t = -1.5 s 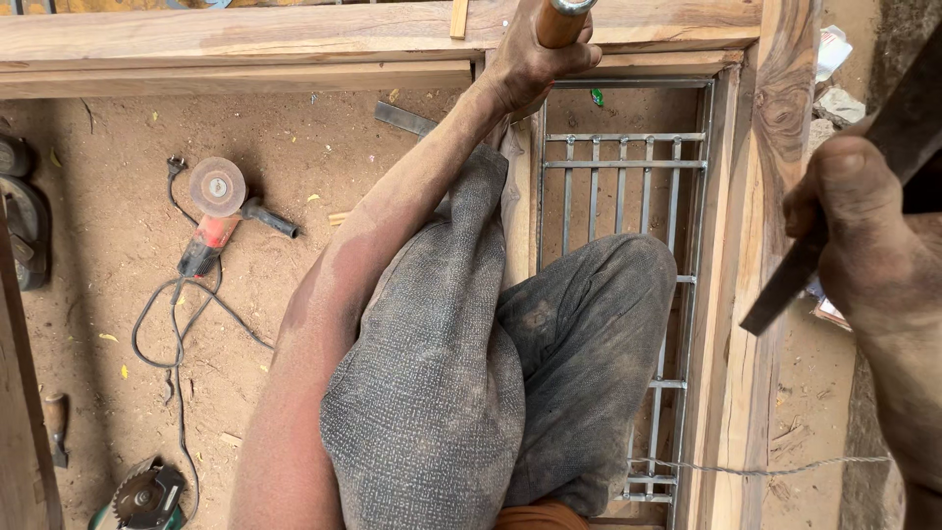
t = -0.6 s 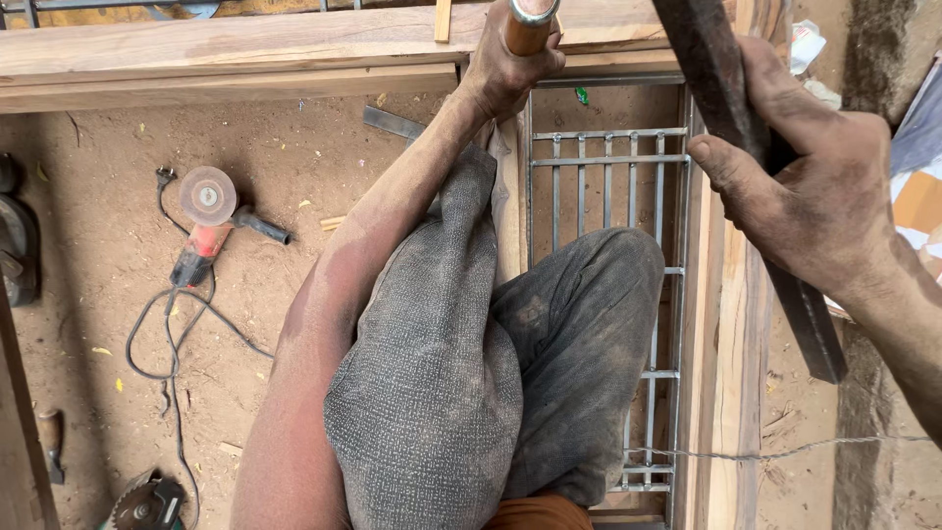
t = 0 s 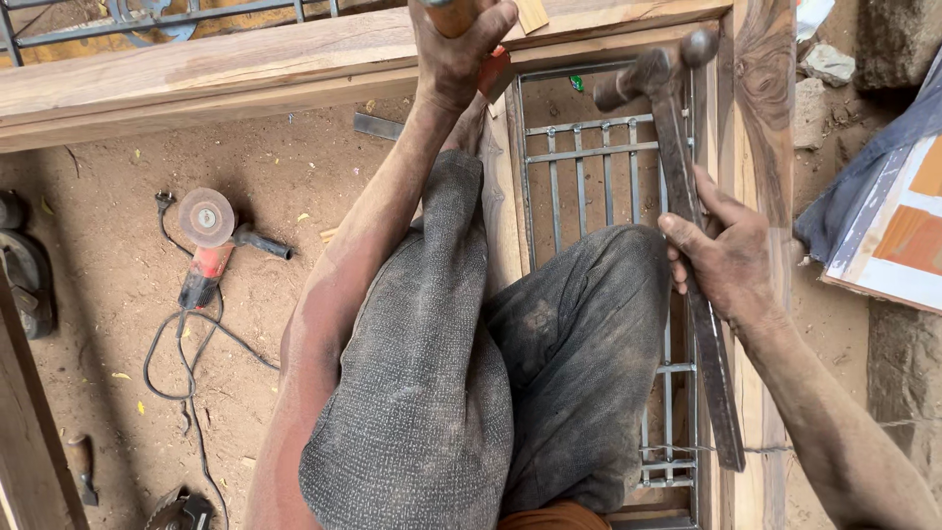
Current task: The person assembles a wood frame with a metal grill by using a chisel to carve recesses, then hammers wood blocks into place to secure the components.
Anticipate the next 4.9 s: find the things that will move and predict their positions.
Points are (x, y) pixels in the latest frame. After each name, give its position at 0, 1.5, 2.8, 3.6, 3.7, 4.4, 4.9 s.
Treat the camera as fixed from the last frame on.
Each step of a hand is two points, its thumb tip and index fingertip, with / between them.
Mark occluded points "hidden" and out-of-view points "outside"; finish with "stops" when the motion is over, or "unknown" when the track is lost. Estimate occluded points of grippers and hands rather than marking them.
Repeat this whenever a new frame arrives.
ball-peen hammer with metal handle: (686, 221) (727, 93) (584, 258) (580, 239) (581, 240) (575, 233) (566, 252)
chisel with wooden handle and orange blade: (471, 37) (499, 50) (447, 16) (407, 80) (404, 99) outside (251, 163)
left hand: (506, 16)/(492, 18) (550, 43)/(536, 40) outside (380, 49)/(359, 45) (361, 61)/(339, 55) outside (198, 75)/(223, 111)
right hand: (663, 223)/(692, 163) (694, 112)/outside (572, 211)/(569, 206) (563, 200)/(567, 198) (565, 199)/(569, 197) (569, 192)/(568, 191) (543, 228)/(541, 194)

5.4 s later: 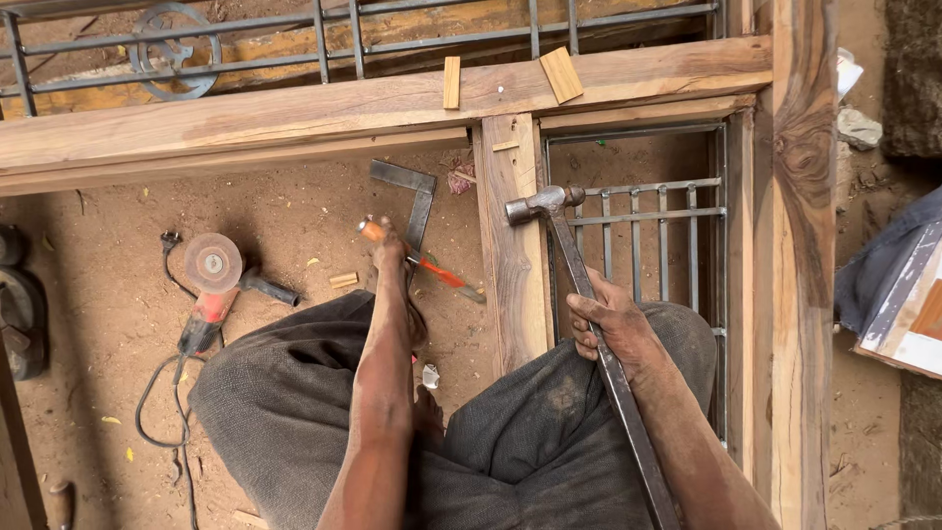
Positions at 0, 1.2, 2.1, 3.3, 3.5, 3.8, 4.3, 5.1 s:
ball-peen hammer with metal handle: (593, 324) (608, 327) (556, 245) (543, 226) (565, 207) (720, 269) (734, 278) (602, 229)
small wooden peg: (505, 146) hidden (519, 121) stops
left hand: (394, 228)/(386, 247) (505, 120)/(504, 125) (520, 127)/(519, 116) (380, 57)/(356, 69) (377, 51)/(354, 65) (374, 58)/(362, 87) stops
right hand: (569, 296)/(570, 268) (592, 296)/(574, 272) (541, 254)/(548, 239) (533, 242)/(541, 239) (546, 226)/(545, 230) (625, 262)/(619, 263) (696, 256)/(692, 248) (563, 234)/(545, 257)

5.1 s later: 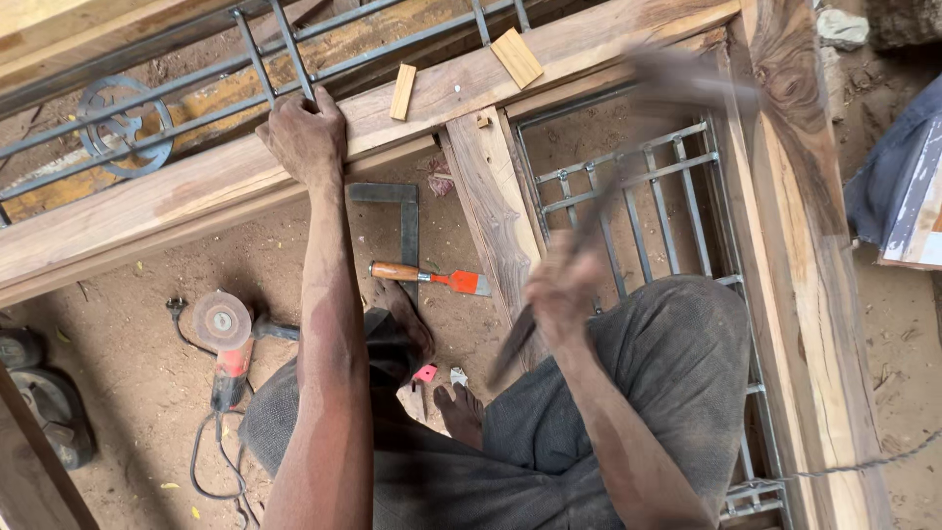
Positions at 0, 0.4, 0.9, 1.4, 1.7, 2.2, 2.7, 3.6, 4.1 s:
ball-peen hammer with metal handle: (596, 213) (622, 208) (532, 249) (498, 270) (575, 218) (511, 305) (592, 281) stops
small wooden peg: (483, 121) (483, 121) (483, 121) (483, 121) (483, 121) (483, 121) (479, 121) (450, 157) (435, 174)
left hand: (321, 93)/(315, 116) (319, 91)/(316, 114) (308, 85)/(311, 107) (310, 86)/(315, 107) (315, 89)/(319, 118) (312, 84)/(316, 109) (476, 152)/(466, 113) (466, 140)/(456, 143) (430, 174)/(421, 171)
right hand: (557, 228)/(544, 254) (607, 215)/(597, 224) (523, 236)/(523, 248) (490, 255)/(487, 264) (545, 233)/(544, 246) (484, 290)/(492, 276) (578, 245)/(575, 260) (574, 250)/(581, 261) (579, 248)/(583, 259)

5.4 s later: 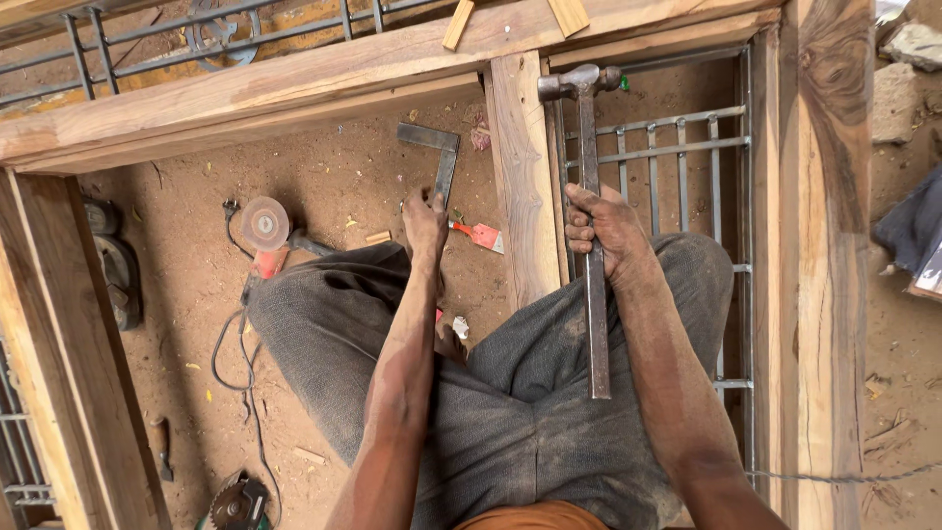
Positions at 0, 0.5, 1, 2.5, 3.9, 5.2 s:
ball-peen hammer with metal handle: (592, 213) (590, 205) (595, 212) (581, 157) (633, 240) (595, 209)
small wooden peg: (484, 127) (484, 127) (484, 127) (485, 123) (527, 77) (518, 78)
left hand: (439, 194)/(427, 190) (440, 51)/(425, 25) (346, 253)/(344, 253) (477, 134)/(480, 131) (529, 91)/(529, 85) (518, 83)/(522, 71)
right hand: (573, 186)/(575, 197) (571, 184)/(578, 196) (580, 177)/(583, 190) (583, 186)/(566, 185) (625, 195)/(626, 202) (574, 203)/(579, 201)

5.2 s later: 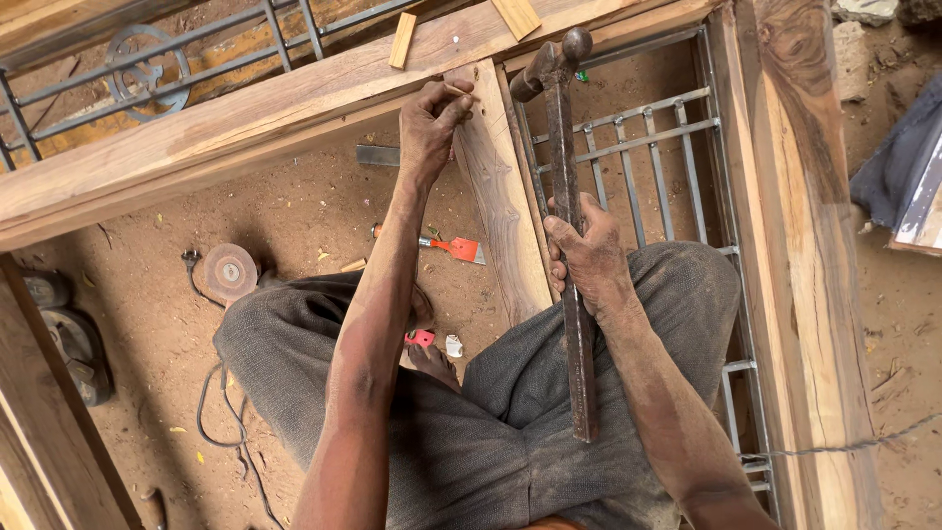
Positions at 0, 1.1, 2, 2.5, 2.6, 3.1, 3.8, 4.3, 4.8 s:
ball-peen hammer with metal handle: (568, 221) (534, 223) (610, 164) (603, 156) (630, 163) (629, 173) (552, 223) (594, 234) (606, 225)
small wooden peg: (468, 94) hidden (484, 105) stops
left hand: (469, 97)/(471, 84) (488, 109)/(494, 96) (416, 125)/(422, 113) (315, 81)/(323, 78) (326, 86)/(334, 85) (317, 62)/(325, 62) (326, 54)/(336, 56) (326, 69)/(337, 71) (324, 67)/(335, 70)
right hand: (546, 218)/(551, 213) (521, 226)/(535, 222) (547, 235)/(560, 208) (550, 222)/(548, 209) (543, 221)/(550, 207) (574, 217)/(571, 220) (508, 235)/(507, 239) (530, 254)/(522, 264) (540, 248)/(532, 259)

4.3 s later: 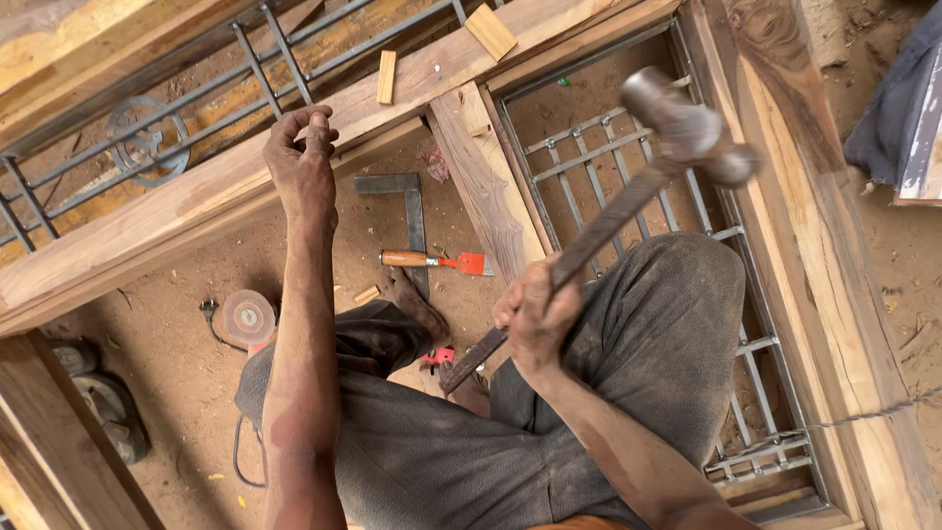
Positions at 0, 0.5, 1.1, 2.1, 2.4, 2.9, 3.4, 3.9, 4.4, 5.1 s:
ball-peen hammer with metal handle: (596, 236) (607, 225) (594, 222) (576, 292) (579, 296) (576, 293) (579, 290) (582, 296) (589, 300) (790, 247)
left hand: (319, 115)/(329, 115) (317, 114)/(327, 115) (298, 120)/(308, 120) (461, 157)/(450, 144) (468, 125)/(460, 130) (459, 134)/(461, 121) (501, 98)/(492, 112) (547, 83)/(512, 53) (419, 129)/(402, 108) (415, 102)/(378, 72)
right hand: (537, 263)/(531, 274) (546, 257)/(540, 268) (599, 211)/(579, 224) (563, 256)/(559, 255) (563, 254)/(564, 259) (563, 255)/(565, 261) (565, 252)/(568, 260) (564, 256)/(572, 264) (573, 254)/(579, 266) (763, 260)/(808, 223)

